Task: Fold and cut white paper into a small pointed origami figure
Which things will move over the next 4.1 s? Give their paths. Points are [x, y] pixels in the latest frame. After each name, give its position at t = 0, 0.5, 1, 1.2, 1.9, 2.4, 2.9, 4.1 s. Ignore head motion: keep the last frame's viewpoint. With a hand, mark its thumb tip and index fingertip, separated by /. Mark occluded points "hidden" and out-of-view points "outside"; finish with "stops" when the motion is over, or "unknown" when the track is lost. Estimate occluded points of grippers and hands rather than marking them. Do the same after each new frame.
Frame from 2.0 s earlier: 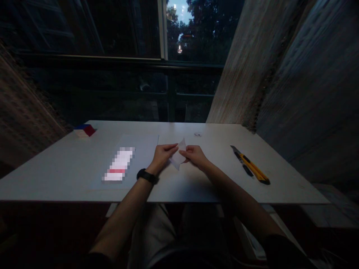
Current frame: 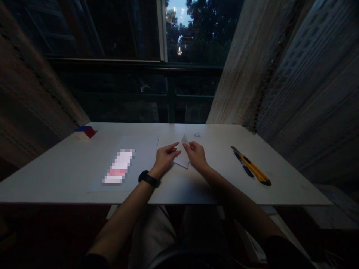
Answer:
left hand: [180, 152]/[178, 143] [178, 150]/[180, 144] [180, 151]/[179, 145] [179, 151]/[178, 147] [179, 149]/[176, 149] [180, 151]/[178, 153] [177, 155]/[179, 150] [180, 150]/[178, 147]
right hand: [184, 144]/[185, 147] [184, 145]/[187, 154] [185, 145]/[186, 153] [183, 147]/[184, 152] [182, 151]/[182, 149] [186, 153]/[185, 148] [189, 154]/[183, 151] [182, 151]/[184, 153]

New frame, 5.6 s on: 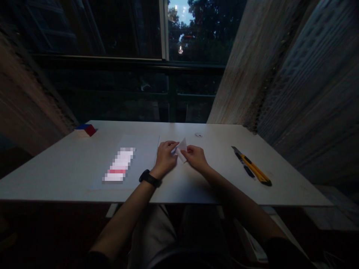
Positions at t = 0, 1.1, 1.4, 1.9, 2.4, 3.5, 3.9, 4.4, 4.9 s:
left hand: [176, 155]/[180, 143] [182, 146]/[182, 144] [183, 147]/[184, 144] stops
right hand: [182, 151]/[183, 152] [184, 149]/[184, 150] [186, 146]/[187, 147] [188, 145]/[188, 145] [188, 145]/[188, 145] [189, 144]/[189, 145] [189, 143]/[190, 144] stops

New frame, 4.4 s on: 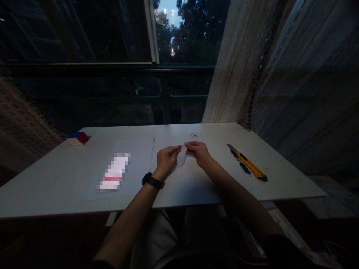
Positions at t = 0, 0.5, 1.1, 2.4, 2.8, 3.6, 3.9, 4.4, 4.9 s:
left hand: [180, 150]/[182, 147] [179, 150]/[182, 147] [180, 150]/[182, 148] [181, 151]/[183, 148] [180, 151]/[181, 147] [178, 148]/[177, 145] [176, 148]/[176, 144] [174, 145]/[173, 142] [179, 148]/[179, 152]
right hand: [185, 144]/[186, 145] [185, 145]/[187, 145] [186, 145]/[188, 145] [186, 143]/[189, 145] [184, 144]/[187, 147] [180, 147]/[183, 152] [179, 148]/[183, 156] [176, 152]/[179, 158] [178, 161]/[184, 165]

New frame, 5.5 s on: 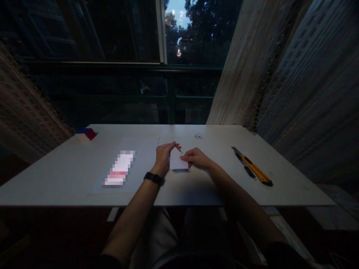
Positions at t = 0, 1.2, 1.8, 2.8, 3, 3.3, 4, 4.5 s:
folded white paper: [178, 159] [183, 162] [178, 157] [179, 155] [183, 164] [184, 169] [183, 158] [178, 157]
left hand: [177, 143]/[178, 145] [180, 145]/[181, 147] [173, 140]/[173, 143] [182, 147]/[179, 150] [190, 157]/[184, 160] [192, 163]/[184, 165] [183, 147]/[181, 153] [177, 144]/[177, 145]
right hand: [181, 158]/[185, 163] [182, 156]/[184, 159] [183, 154]/[184, 157] [188, 149]/[185, 148] [185, 153]/[186, 152] [185, 153]/[188, 156] [184, 152]/[185, 154] [183, 156]/[183, 157]

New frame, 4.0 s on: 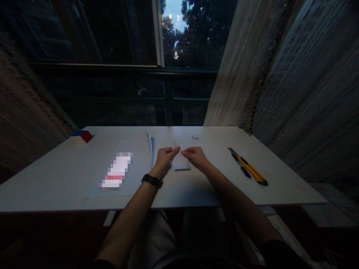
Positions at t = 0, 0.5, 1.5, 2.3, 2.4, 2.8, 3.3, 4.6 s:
left hand: [181, 148]/[178, 155] [174, 145]/[174, 147] [176, 146]/[175, 148] [175, 144]/[175, 148] [178, 147]/[176, 152] [175, 145]/[174, 150] [170, 142]/[170, 148] [177, 148]/[168, 139]
right hand: [181, 153]/[183, 155] [181, 157]/[181, 158] [181, 157]/[182, 160] [185, 154]/[187, 157] [185, 154]/[186, 157] [183, 154]/[185, 155] [185, 152]/[183, 148] [184, 154]/[181, 145]

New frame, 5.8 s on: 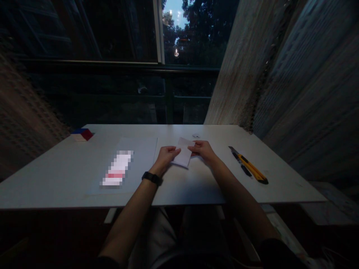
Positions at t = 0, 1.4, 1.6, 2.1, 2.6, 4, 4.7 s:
folded white paper: [183, 153] [183, 156] [183, 157] [183, 161] [181, 158] stops
right hand: [189, 148]/[188, 146] [196, 151]/[191, 147] [196, 151]/[193, 149] [194, 153]/[192, 151] [189, 156]/[184, 143] [185, 151]/[185, 139] [185, 154]/[185, 139]

